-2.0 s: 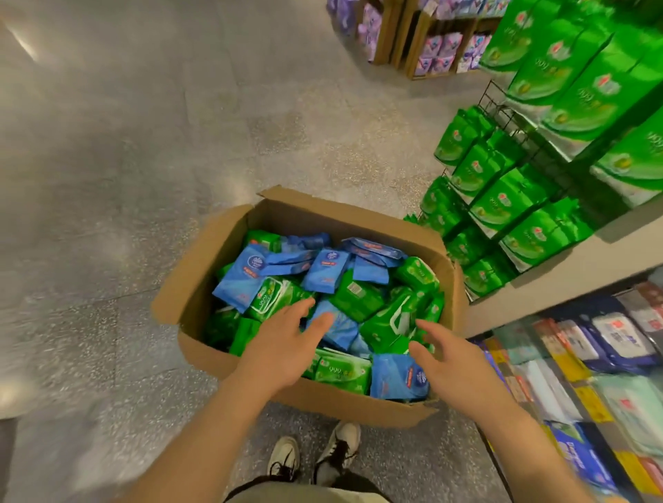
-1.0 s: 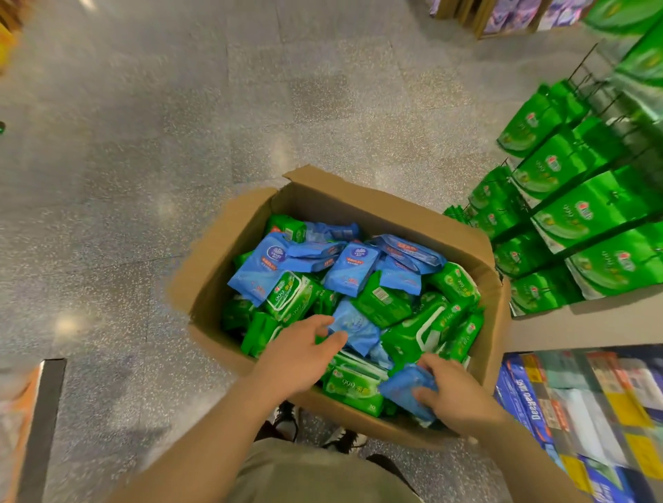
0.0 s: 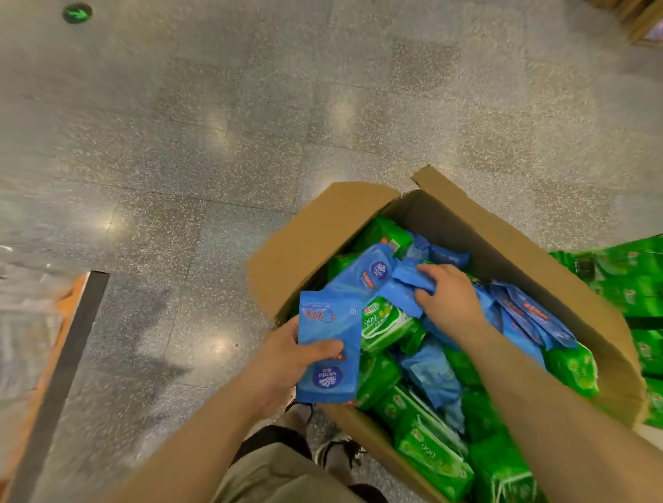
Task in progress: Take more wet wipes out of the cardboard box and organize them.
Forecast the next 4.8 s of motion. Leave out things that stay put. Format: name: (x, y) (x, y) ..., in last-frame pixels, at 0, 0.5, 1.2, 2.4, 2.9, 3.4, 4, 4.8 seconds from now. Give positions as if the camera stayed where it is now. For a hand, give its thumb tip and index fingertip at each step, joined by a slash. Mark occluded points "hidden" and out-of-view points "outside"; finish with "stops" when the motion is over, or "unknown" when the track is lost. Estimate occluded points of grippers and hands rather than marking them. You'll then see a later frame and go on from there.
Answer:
stack of blue Vinda wet wipe packs: (329, 346) (345, 345) (467, 423) (409, 358) (326, 314) (311, 316) (365, 317) (375, 316)
blue Vinda wet wipe pack: (365, 274) (365, 274) (365, 274) (365, 274) (371, 266) (368, 270) (375, 291) (420, 291)
blue Vinda wet wipe pack: (412, 280) (469, 283) (483, 374) hidden hidden hidden hidden hidden
left hand: (337, 354)/(335, 334) (347, 324)/(353, 313) (483, 393)/(482, 363) (402, 318)/(415, 322) (339, 306)/(338, 288) (315, 296)/(322, 290) (378, 274)/(388, 281) (374, 271)/(391, 285)
right hand: (419, 294)/(422, 271) (527, 273)/(502, 280) (523, 469)/(502, 420) (428, 323)/(423, 332) (355, 243)/(381, 266) (358, 262)/(388, 263) (375, 269)/(377, 262) (438, 302)/(452, 276)

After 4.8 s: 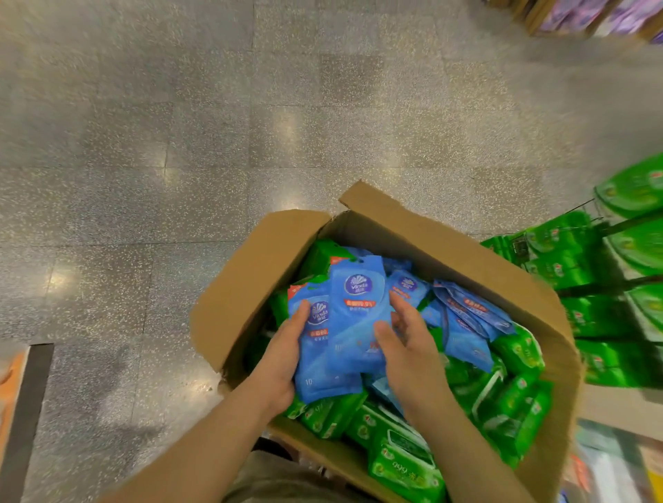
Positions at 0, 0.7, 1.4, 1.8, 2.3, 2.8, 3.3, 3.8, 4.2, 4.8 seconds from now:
stack of blue Vinda wet wipe packs: (321, 347) (311, 339) (306, 347) (334, 344) (380, 348) (365, 361) outside hidden hidden hidden
blue Vinda wet wipe pack: (467, 342) (467, 342) (467, 342) (463, 337) (458, 330) (460, 359) outside hidden hidden hidden
blue Vinda wet wipe pack: (407, 289) (379, 287) (374, 276) (405, 314) hidden hidden hidden hidden hidden hidden
left hand: (310, 304)/(333, 312) (310, 334)/(319, 320) (303, 337)/(312, 325) (330, 314)/(347, 318) (385, 349)/(385, 327) (360, 349)/(374, 335) outside unknown
right hand: (376, 323)/(385, 295) (372, 287)/(388, 306) (367, 277)/(388, 271) (428, 296)/(421, 279) (473, 312)/(472, 317) (465, 369)/(454, 374) outside unknown

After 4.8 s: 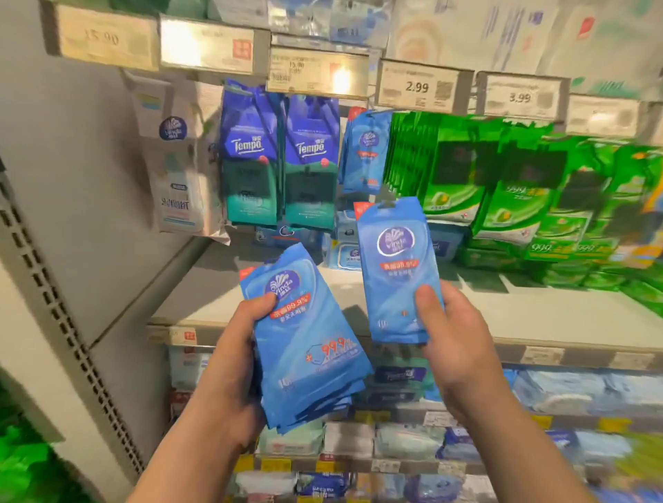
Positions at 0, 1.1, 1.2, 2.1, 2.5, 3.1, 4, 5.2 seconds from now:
stack of blue Vinda wet wipe packs: (305, 337) (320, 274) (315, 269) (295, 261) (314, 270) (301, 285) (296, 273) (292, 272)
blue Vinda wet wipe pack: (399, 270) (392, 169) (391, 165) (370, 152) (365, 136) stops
blue Vinda wet wipe pack: hidden hidden hidden hidden hidden (346, 232) (395, 172) (383, 158)
left hand: (280, 302)/(311, 301) (297, 245)/(320, 249) (294, 240)/(314, 243) (276, 229)/(298, 237) (295, 234)/(323, 245) (307, 259)/(317, 262) (297, 249)/(305, 251) (291, 252)/(300, 253)
right hand: (416, 285)/(401, 290) (397, 214)/(386, 218) (394, 209)/(381, 213) (379, 199)/(372, 204) (324, 235)/(338, 274) (361, 246)/(358, 261) (409, 196)/(403, 200) (388, 207)/(375, 215)

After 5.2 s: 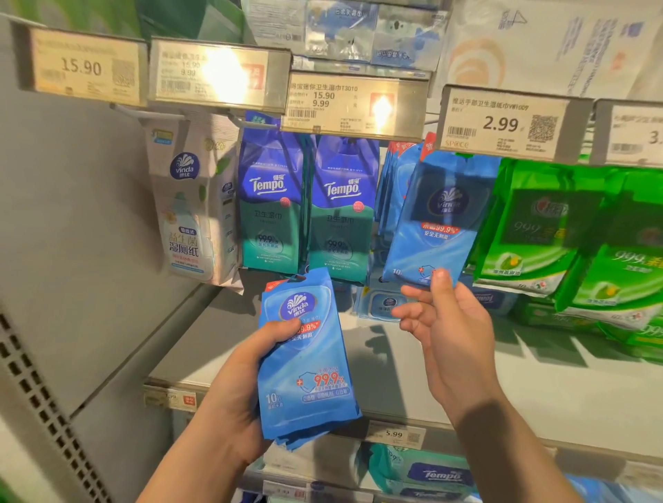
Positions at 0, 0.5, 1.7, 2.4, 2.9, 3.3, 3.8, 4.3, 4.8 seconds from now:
stack of blue Vinda wet wipe packs: (308, 356) (303, 356) (320, 377) (319, 362) (315, 362) (312, 361) (301, 362) (301, 367) (329, 371)
blue Vinda wet wipe pack: (439, 216) (423, 202) (420, 198) (420, 198) (420, 198) hidden hidden hidden hidden
blue Vinda wet wipe pack: hidden hidden (365, 342) (471, 232) (467, 236) (445, 227) (427, 208) (424, 202) (424, 202)
left hand: (308, 331)/(320, 326) (300, 332)/(316, 329) (343, 330)/(340, 326) (333, 348)/(326, 333) (332, 349)/(323, 332) (323, 347)/(321, 337) (307, 345)/(312, 334) (306, 353)/(312, 341) (344, 350)/(342, 340)
right hand: (438, 269)/(421, 278) (434, 238)/(423, 244) (380, 338)/(375, 353) (490, 247)/(487, 243) (488, 260)/(472, 268) (438, 288)/(427, 285) (430, 249)/(420, 257) (412, 271)/(414, 276) (325, 362)/(343, 384)

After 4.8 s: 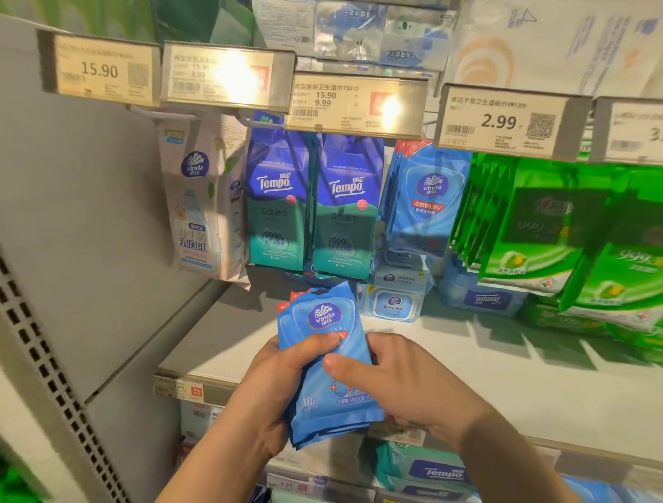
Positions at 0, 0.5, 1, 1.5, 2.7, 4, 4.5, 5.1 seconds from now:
stack of blue Vinda wet wipe packs: (329, 364) (320, 370) (323, 359) (319, 355) (319, 358) (317, 376) (321, 359) (321, 362)
blue Vinda wet wipe pack: hidden (369, 342) (442, 250) (467, 216) (437, 208) (408, 199) stops
blue Vinda wet wipe pack: hidden hidden hidden hidden hidden (354, 351) (433, 259) (476, 213)
left hand: (344, 344)/(344, 335) (334, 324)/(337, 327) (331, 337)/(330, 333) (329, 334)/(326, 331) (324, 341)/(324, 337) (338, 341)/(336, 329) (324, 341)/(322, 328) (323, 346)/(323, 333)
right hand: (326, 355)/(343, 377) (379, 335)/(380, 350) (451, 266)/(454, 263) (476, 240)/(480, 230) (438, 247)/(426, 258) (370, 347)/(372, 363) (463, 286)/(446, 291) (500, 236)/(486, 241)

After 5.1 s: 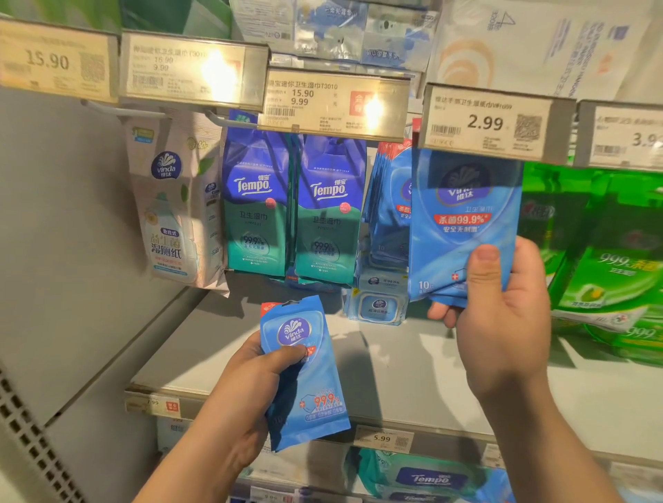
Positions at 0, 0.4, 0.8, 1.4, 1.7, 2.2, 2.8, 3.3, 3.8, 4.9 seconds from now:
stack of blue Vinda wet wipe packs: (305, 372) (304, 373) (307, 375) (304, 374) (302, 375) (302, 370) (332, 332) (411, 274) (449, 235) (437, 238)
blue Vinda wet wipe pack: (463, 220) (459, 226) (445, 236) (452, 232) (433, 226) (417, 213) (418, 210) (418, 210) hidden hidden
left hand: (306, 355)/(306, 342) (307, 358)/(306, 343) (308, 358)/(308, 344) (305, 357)/(305, 343) (302, 358)/(301, 347) (303, 355)/(304, 337) (345, 331)/(328, 292) (381, 316)/(399, 309) (411, 265)/(426, 264) (405, 268)/(421, 262)
right hand: (485, 242)/(472, 247) (477, 255)/(465, 258) (466, 268)/(453, 272) (474, 255)/(457, 262) (440, 263)/(427, 281) (427, 252)/(412, 266) (352, 343)/(348, 360) (430, 305)/(406, 306) (456, 257)/(434, 263) (448, 271)/(421, 265)

